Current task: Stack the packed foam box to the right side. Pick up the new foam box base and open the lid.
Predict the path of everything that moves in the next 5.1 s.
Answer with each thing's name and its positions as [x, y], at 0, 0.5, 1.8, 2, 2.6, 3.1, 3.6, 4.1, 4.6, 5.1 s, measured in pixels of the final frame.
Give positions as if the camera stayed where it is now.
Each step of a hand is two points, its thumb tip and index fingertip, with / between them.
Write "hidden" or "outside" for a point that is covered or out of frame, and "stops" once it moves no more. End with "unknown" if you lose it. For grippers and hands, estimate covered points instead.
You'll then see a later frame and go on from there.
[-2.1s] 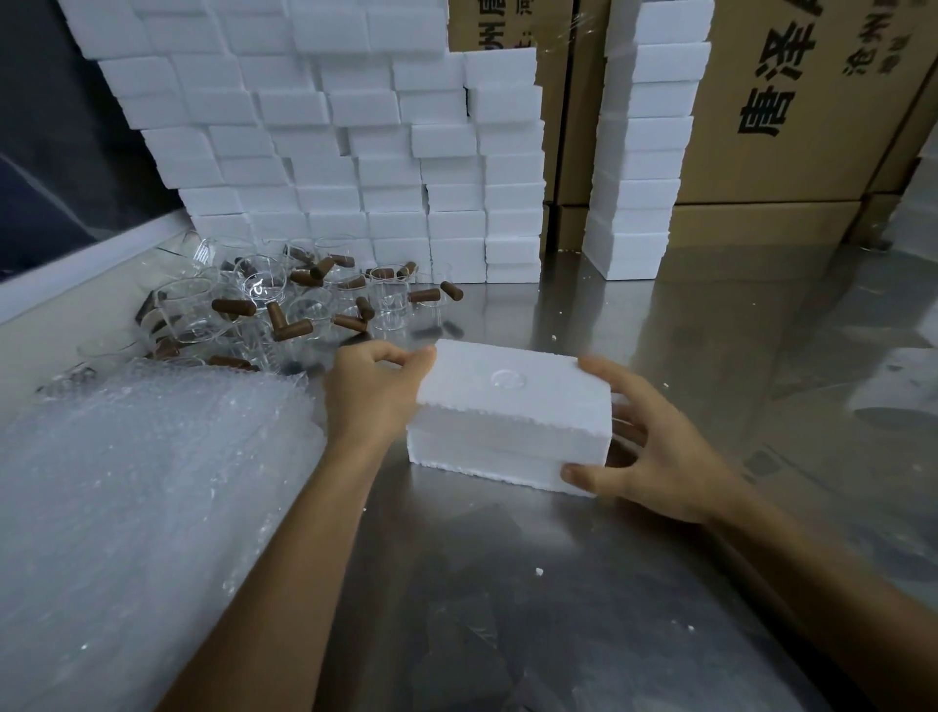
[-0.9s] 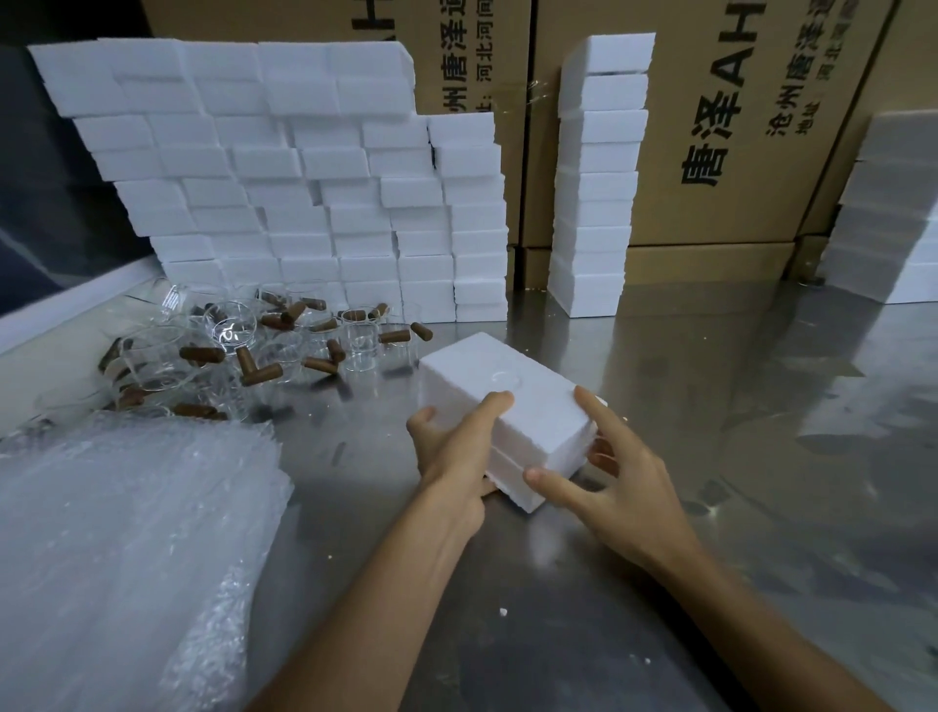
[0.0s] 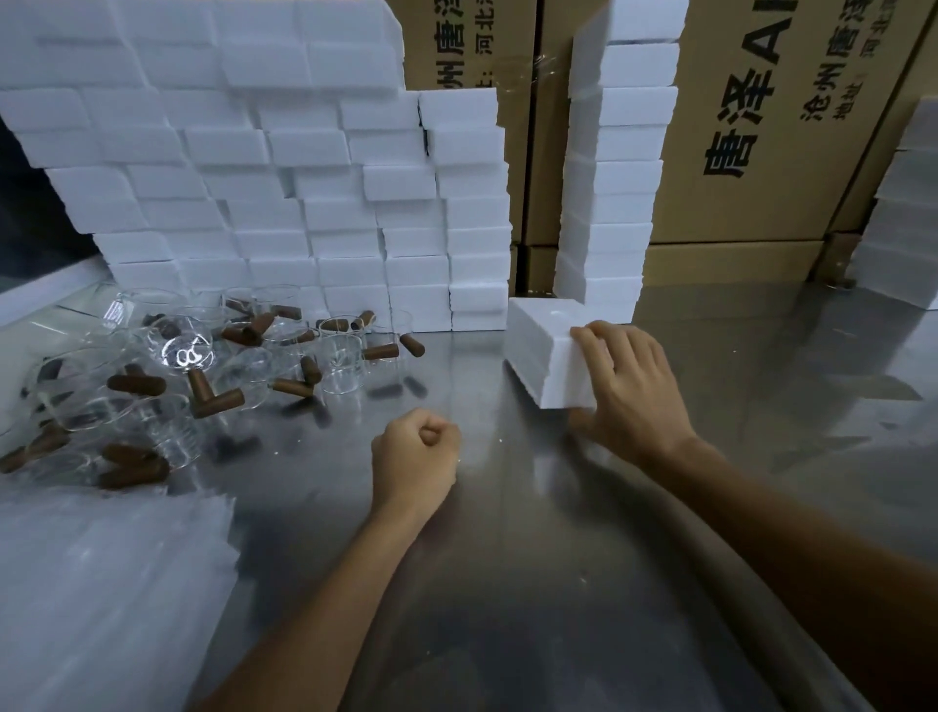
closed white foam box: [557, 349] [553, 315] [545, 290] stops
white foam box base: [467, 145] [467, 145] [467, 145] [467, 145] [444, 145] [448, 130] [464, 122] [512, 210] [455, 510] [475, 503]
white foam box lid: [459, 109] [459, 109] [459, 109] [459, 109] [438, 89] [437, 83] [460, 74] [507, 137] [431, 450] [439, 441]
left hand: [447, 430]/[456, 441] [453, 429]/[456, 447] [469, 424]/[462, 424] [471, 422]/[461, 426] [472, 419]/[458, 413] [473, 418]/[462, 426] [472, 423]/[449, 440] [444, 401]/[440, 430] [301, 428]/[313, 409] [370, 435]/[356, 410]
right hand: [577, 416]/[587, 339] [568, 370]/[571, 306] [501, 181]/[516, 94] [474, 180]/[465, 62] [454, 179]/[459, 98] [467, 148]/[461, 74] [476, 150]/[487, 75] [534, 259]/[567, 156] [518, 544]/[504, 428] [567, 516]/[544, 402]

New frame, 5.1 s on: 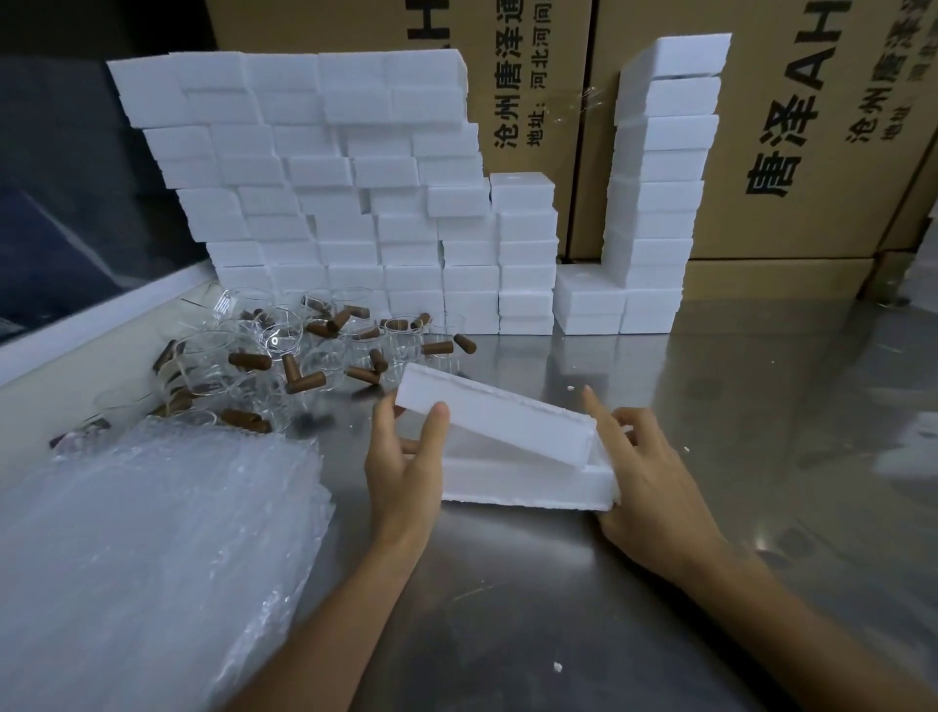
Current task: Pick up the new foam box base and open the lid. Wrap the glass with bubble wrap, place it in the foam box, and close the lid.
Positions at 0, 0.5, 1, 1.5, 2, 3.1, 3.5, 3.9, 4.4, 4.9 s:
white foam box base: [522, 479] [498, 501] stops
white foam box lid: [495, 417] [498, 394] [507, 381] [502, 404] [473, 412] stops
glass cup with wooden handle: [444, 338] [444, 338] [444, 338] [444, 338] [444, 338] [452, 332] [484, 331] [502, 411] [522, 433] [527, 425]
left hand: [439, 406]/[426, 388] [437, 407]/[423, 395] [417, 391]/[425, 386] [439, 421]/[450, 418] [444, 423]/[418, 423] [444, 425]/[416, 420] [420, 399]/[407, 404] [498, 467]/[464, 360] [511, 472]/[496, 382] [359, 408]/[323, 391]
right hand: [605, 493]/[587, 389] [558, 457]/[584, 367] [592, 376]/[561, 367] [583, 418]/[568, 418] [551, 423]/[584, 451] [469, 333]/[477, 337] [528, 320]/[515, 323] [568, 399]/[550, 391] [515, 475]/[545, 385] [520, 471]/[551, 386]

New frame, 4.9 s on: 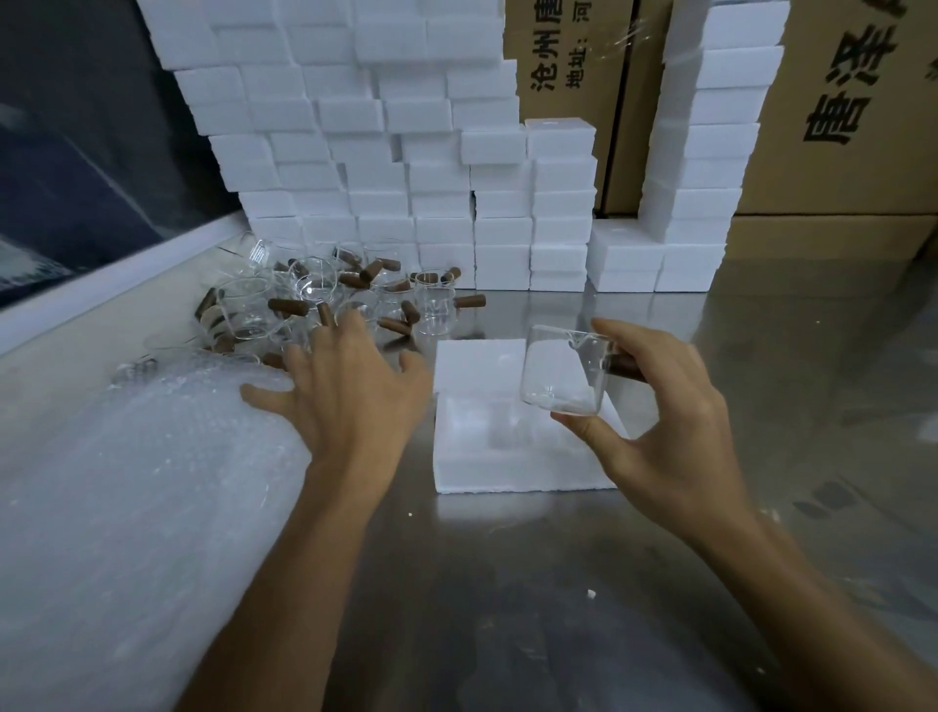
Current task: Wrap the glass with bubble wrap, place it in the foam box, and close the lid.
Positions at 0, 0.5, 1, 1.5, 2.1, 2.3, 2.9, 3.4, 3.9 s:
glass cup with wooden handle: [566, 370] [572, 362] [622, 336] [623, 340] [634, 334] [643, 328] [629, 335] [655, 337] [563, 341]
bubble wrap sheet: [154, 506] [234, 417] [446, 366] [430, 346] [440, 310] [373, 188] [323, 330] [413, 313] [486, 312]
left hand: [399, 350]/[363, 333] [431, 326]/[429, 312] [483, 368]/[480, 370] [426, 387]/[438, 377] [417, 334]/[447, 320] [369, 270]/[421, 246] [324, 326]/[333, 300] [361, 328]/[387, 292] [482, 388]/[514, 325]
right hand: [559, 412]/[595, 329] [565, 404]/[605, 326] [598, 375]/[659, 320] [598, 380]/[655, 325] [604, 373]/[664, 320] [612, 371]/[673, 317] [599, 376]/[659, 325] [598, 377]/[645, 370] [603, 339]/[550, 368]

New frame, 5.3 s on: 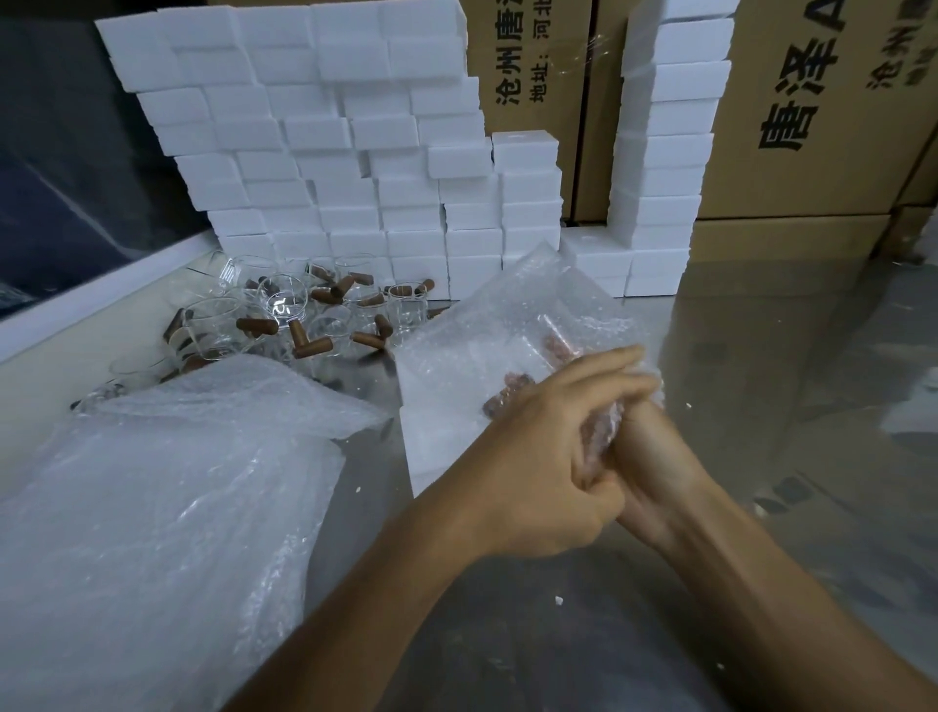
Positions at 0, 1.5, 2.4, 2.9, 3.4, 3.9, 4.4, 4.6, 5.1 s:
glass cup with wooden handle: [564, 367] [514, 399] [540, 390] [534, 408] [528, 400] [503, 407] [499, 415] [499, 419] [522, 419]
bubble wrap sheet: [528, 345] [549, 418] [573, 328] [561, 348] [542, 349] [522, 368] [499, 386] [496, 394] [513, 407]
left hand: [605, 473]/[669, 390] [539, 384]/[529, 375] [551, 367]/[525, 347] [531, 335]/[524, 351] [458, 305]/[475, 329] [471, 330]/[494, 350] [459, 312]/[484, 327] [462, 314]/[482, 323] [467, 345]/[478, 326]
right hand: [573, 377]/[555, 364] [565, 372]/[533, 381] [570, 354]/[556, 373] [565, 367]/[583, 413] [575, 361]/[580, 402] [565, 360]/[556, 406] [541, 392]/[543, 335] [545, 378]/[520, 410] [584, 371]/[606, 425]

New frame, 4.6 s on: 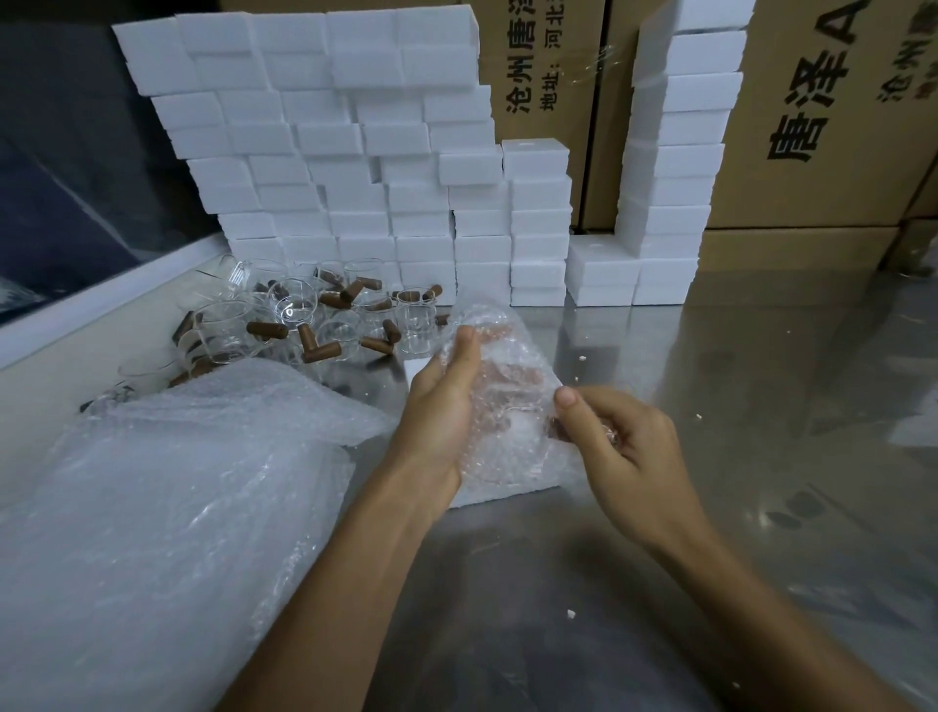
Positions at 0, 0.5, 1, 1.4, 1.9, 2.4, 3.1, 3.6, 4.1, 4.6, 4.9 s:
glass cup with wooden handle: [513, 429] [535, 429] [567, 427] [581, 438] [560, 403] [549, 428] [544, 434] [534, 444] [562, 423] [561, 441] [539, 388]
bubble wrap sheet: [510, 404] [527, 417] [571, 424] [585, 441] [563, 394] [549, 422] [544, 429] [537, 443] [567, 422] [566, 443] [545, 391]
left hand: [478, 322]/[495, 331] [481, 353]/[493, 335] [574, 393]/[577, 418] [635, 473]/[580, 487] [610, 414]/[567, 371] [606, 474]/[548, 369] [577, 468]/[547, 391] [524, 338]/[530, 390] [517, 445]/[540, 377] [551, 432]/[548, 421] [521, 382]/[526, 390]
right hand: [562, 388]/[535, 420] [598, 382]/[619, 436] [632, 364]/[641, 421] [640, 366]/[649, 423] [620, 350]/[600, 395] [570, 383]/[543, 444] [527, 439]/[526, 455] [498, 479]/[513, 420] [547, 478]/[546, 411] [566, 448]/[533, 414] [613, 368]/[566, 377]

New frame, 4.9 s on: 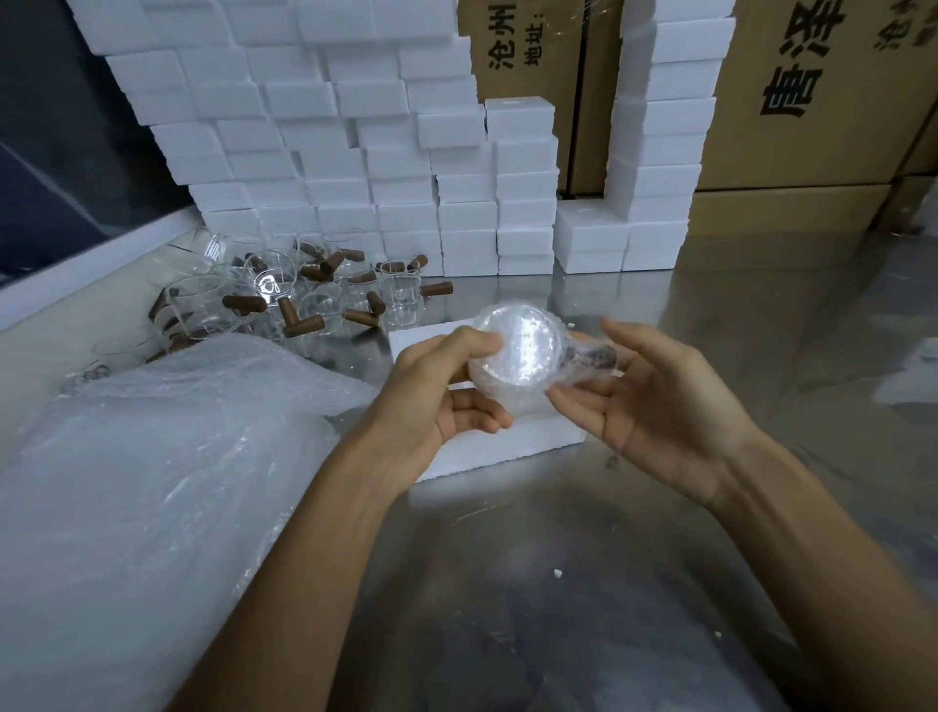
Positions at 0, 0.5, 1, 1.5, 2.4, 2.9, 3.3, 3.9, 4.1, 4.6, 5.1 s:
white foam box lid: [432, 336] [432, 336] [432, 336] [432, 336] [432, 336] [432, 336] [432, 336] [432, 336] [455, 329] [470, 321] [479, 363]
glass cup with wooden handle: [522, 352] [522, 351] [513, 344] [451, 356] [453, 389] [462, 399] [461, 400] [461, 401] [461, 401] [461, 401] hidden
bubble wrap sheet: [528, 355] [526, 351] [518, 342] [457, 351] [460, 389] [468, 398] [467, 399] [471, 399] [471, 399] [471, 399] hidden
left hand: [503, 346]/[509, 355] [512, 364]/[496, 327] [497, 384]/[478, 304] [463, 358]/[434, 326] [469, 414]/[432, 372] [484, 424]/[437, 383] [484, 426]/[437, 386] [417, 326]/[404, 345] [409, 324]/[430, 359] [350, 294]/[387, 325] [403, 363]/[390, 381]
right hand: [596, 329]/[550, 341] [596, 322]/[559, 319] [580, 328]/[573, 315] [505, 327]/[496, 316] [509, 381]/[506, 362] [517, 395]/[510, 379] [520, 397]/[517, 381] [572, 331]/[563, 327] [559, 329]/[537, 343] [620, 310]/[603, 323] [590, 364]/[591, 372]

